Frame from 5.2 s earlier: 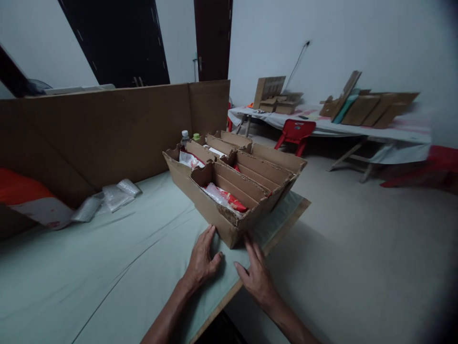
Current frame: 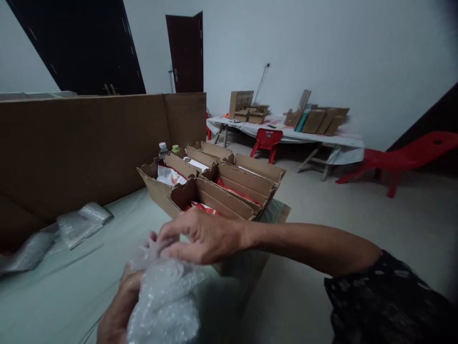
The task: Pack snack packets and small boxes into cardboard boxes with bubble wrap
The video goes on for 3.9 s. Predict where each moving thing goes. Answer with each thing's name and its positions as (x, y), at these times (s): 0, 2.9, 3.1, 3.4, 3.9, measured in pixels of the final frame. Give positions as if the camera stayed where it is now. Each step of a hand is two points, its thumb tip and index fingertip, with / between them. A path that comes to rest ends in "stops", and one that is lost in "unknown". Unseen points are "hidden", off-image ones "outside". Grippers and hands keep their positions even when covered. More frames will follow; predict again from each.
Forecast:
bunch of bubble wrap pieces: (165, 291) (130, 286) (127, 284) (114, 291) (90, 301)
left hand: (148, 299)/(135, 265) (126, 295)/(127, 285) (122, 292)/(122, 289) (97, 303)/(103, 278) (73, 318)/(78, 286)

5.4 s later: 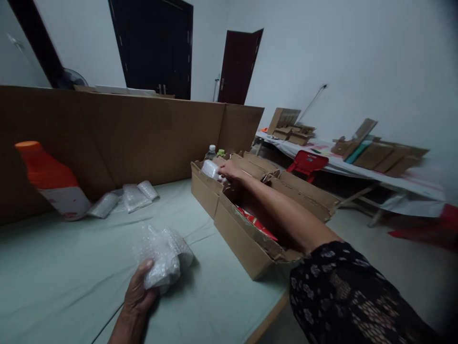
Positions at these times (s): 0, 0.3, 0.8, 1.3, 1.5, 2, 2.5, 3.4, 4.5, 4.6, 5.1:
bunch of bubble wrap pieces: (165, 256) (159, 255) (127, 236) (94, 216) (111, 206) (104, 210) stops
rolled bubble wrap piece: (211, 170) (178, 171) (121, 235) (127, 194) (131, 194) (124, 205) stops
bubble wrap sheet: hidden hidden hidden hidden hidden (84, 214) (83, 218) (72, 226) outside outside outside
right hand: (213, 171)/(216, 170) (193, 172)/(192, 176) (127, 228)/(134, 223) (141, 197)/(141, 200) (140, 205)/(143, 199) (141, 215)/(140, 203) (141, 216)/(140, 204) (153, 253)/(150, 245) (156, 266)/(153, 253) (188, 251)/(185, 234) (236, 227)/(238, 222)

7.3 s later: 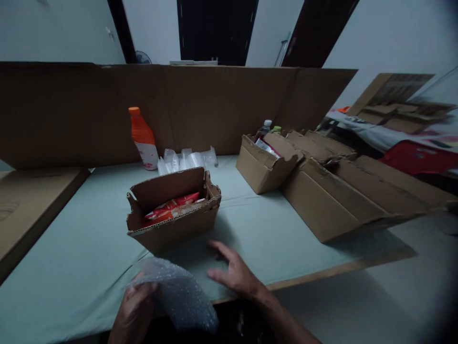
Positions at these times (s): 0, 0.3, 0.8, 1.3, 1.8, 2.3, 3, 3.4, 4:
bubble wrap sheet: (175, 294) (174, 293) (181, 275) (214, 271) (213, 254) (215, 256) (214, 262) (221, 271) (212, 265)
left hand: (162, 279)/(151, 295) (161, 274)/(163, 280) (162, 265)/(159, 255) (185, 266)/(186, 259) (190, 265)/(189, 266) (196, 266)/(197, 268) (204, 272)/(208, 279) (202, 278)/(204, 284) (208, 276)/(198, 298)
right hand: (207, 273)/(202, 244) (195, 305)/(179, 283) (194, 289)/(202, 293) (225, 264)/(221, 260) (220, 215)/(217, 214) (231, 224)/(225, 224) (229, 231)/(223, 224) (231, 233)/(225, 228) (212, 270)/(202, 266)

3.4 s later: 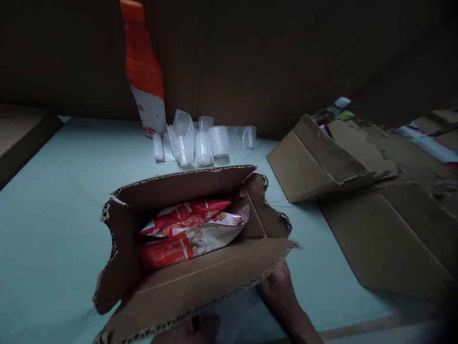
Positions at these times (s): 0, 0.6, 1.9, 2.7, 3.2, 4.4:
bubble wrap sheet: (238, 313) (233, 317) (260, 298) (256, 298) stops
left hand: (210, 315)/(210, 317) outside (231, 340)/(240, 320) (224, 327)/(244, 308) (223, 323)/(241, 309) (232, 324)/(241, 312)
right hand: (256, 257)/(247, 248) (230, 320)/(218, 314) (263, 331)/(262, 317) outside/(254, 325) (255, 330)/(252, 323) (259, 326)/(254, 318)

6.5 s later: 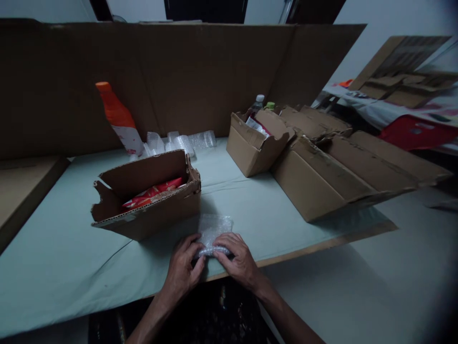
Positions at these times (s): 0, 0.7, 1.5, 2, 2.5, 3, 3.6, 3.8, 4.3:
bubble wrap sheet: (214, 237) (214, 239) (213, 238) (211, 244) (208, 241) (209, 248) (204, 248) (203, 254) (214, 244)
left hand: (201, 254)/(205, 250) (201, 255)/(204, 253) (202, 248)/(203, 250) (200, 248)/(201, 249) (198, 237)/(198, 233) (201, 244)/(205, 234) (196, 246)/(201, 238) (199, 251)/(203, 236) (199, 252)/(190, 227)
right hand: (214, 250)/(212, 247) (214, 250)/(212, 248) (217, 247)/(212, 239) (219, 249)/(214, 236) (215, 241)/(216, 224) (216, 247)/(211, 236) (211, 258)/(201, 240) (207, 261)/(197, 240) (214, 242)/(215, 233)

